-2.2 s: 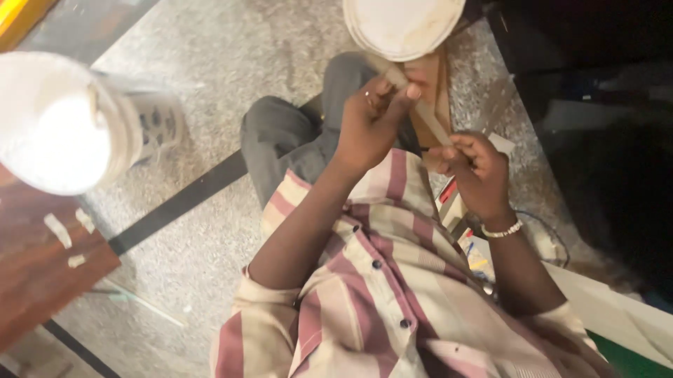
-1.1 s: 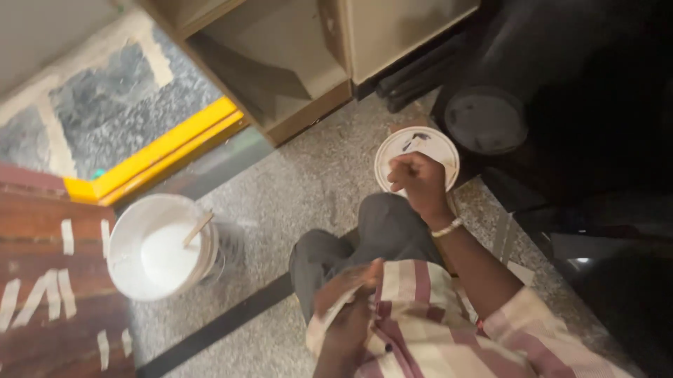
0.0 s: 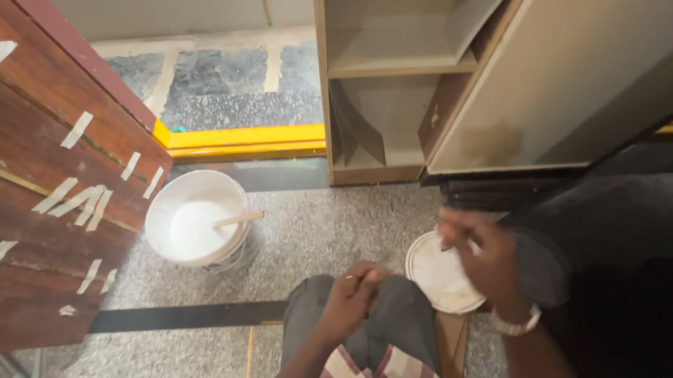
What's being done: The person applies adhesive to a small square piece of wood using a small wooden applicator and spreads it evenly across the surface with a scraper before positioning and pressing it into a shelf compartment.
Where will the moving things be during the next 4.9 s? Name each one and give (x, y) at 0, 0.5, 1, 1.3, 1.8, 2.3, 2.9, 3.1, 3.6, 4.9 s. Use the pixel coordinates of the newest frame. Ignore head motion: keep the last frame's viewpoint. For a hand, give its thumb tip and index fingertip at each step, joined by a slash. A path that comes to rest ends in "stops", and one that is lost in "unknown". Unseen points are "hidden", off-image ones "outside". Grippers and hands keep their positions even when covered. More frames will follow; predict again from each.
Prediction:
thin metal blade with tape-wrapped end: hidden (336, 238) (343, 243) (361, 266) (397, 294) (383, 321) (375, 321) (373, 321) (367, 321) hidden
roll of masking tape: hidden outside (386, 238) (395, 273) (405, 296) (396, 302) (385, 313) (384, 309) (390, 309) (403, 297)
left hand: (378, 275)/(389, 277) (346, 246)/(348, 244) (368, 242)/(355, 238) (365, 266)/(359, 266) (388, 309)/(390, 311) (369, 304)/(384, 327) (374, 312)/(365, 311) (378, 318)/(370, 311) (376, 324)/(374, 318) (379, 335)/(380, 316)
right hand: (448, 228)/(449, 210) outside (384, 266)/(390, 245) (387, 277)/(392, 259) (420, 278)/(412, 284) (394, 315)/(395, 306) (382, 316)/(374, 291) (388, 310)/(379, 289) (386, 313)/(385, 292) (391, 302)/(403, 275)

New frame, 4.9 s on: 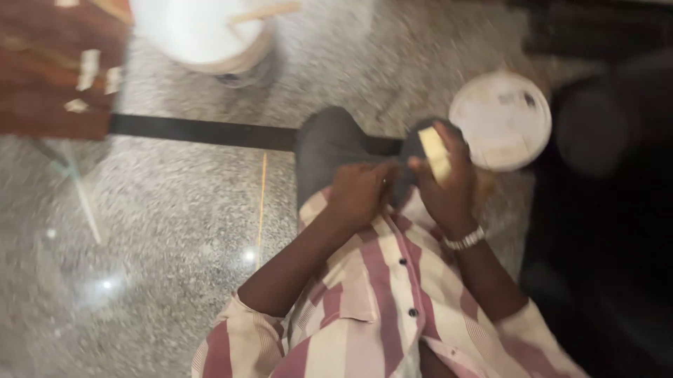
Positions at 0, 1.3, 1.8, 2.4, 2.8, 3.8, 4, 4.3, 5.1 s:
thin metal blade with tape-wrapped end: hidden hidden (421, 148) (422, 155) (423, 160) (455, 140) (446, 136) (457, 134) (461, 133)
roll of masking tape: (434, 153) (450, 139) (442, 142) (452, 146) (455, 152) (465, 135) (461, 134) stops
right hand: (418, 156)/(442, 128) (437, 125)/(457, 89) (435, 141)/(452, 109) (440, 144)/(463, 109) (445, 143)/(475, 104) (452, 134)/(472, 98) (451, 131)/(472, 98) (450, 133)/(474, 95) (444, 137)/(462, 105)

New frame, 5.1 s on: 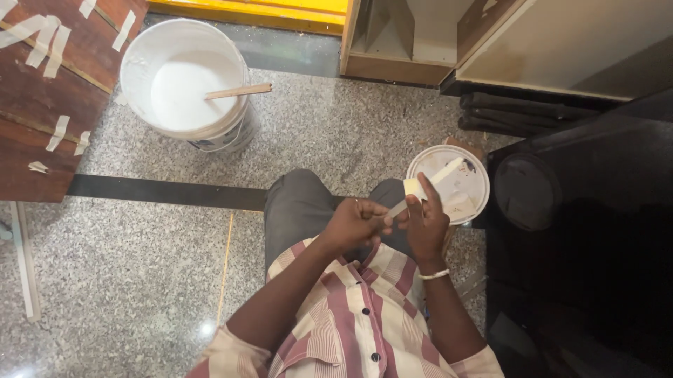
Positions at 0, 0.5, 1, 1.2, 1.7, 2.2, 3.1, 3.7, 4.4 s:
thin metal blade with tape-wrapped end: (419, 193) (413, 192) (414, 198) (428, 193) (438, 187) (428, 185) (429, 165) (430, 162) (395, 136)
roll of masking tape: (415, 196) (410, 192) (410, 197) (417, 198) (421, 198) (410, 196) (405, 179) (401, 185) (401, 191)
left hand: (388, 218)/(387, 213) (397, 214)/(392, 210) (393, 213)/(394, 210) (401, 223)/(396, 210) (406, 218)/(402, 218) (398, 213)/(393, 210) (397, 202)/(394, 201) (395, 197)/(392, 193) (391, 169)/(380, 171)
right hand: (405, 196)/(419, 171) (412, 189)/(430, 162) (405, 196)/(424, 169) (413, 193)/(430, 164) (417, 196)/(427, 170) (406, 196)/(415, 170) (403, 182)/(415, 150) (400, 183)/(406, 157) (386, 197)/(411, 149)

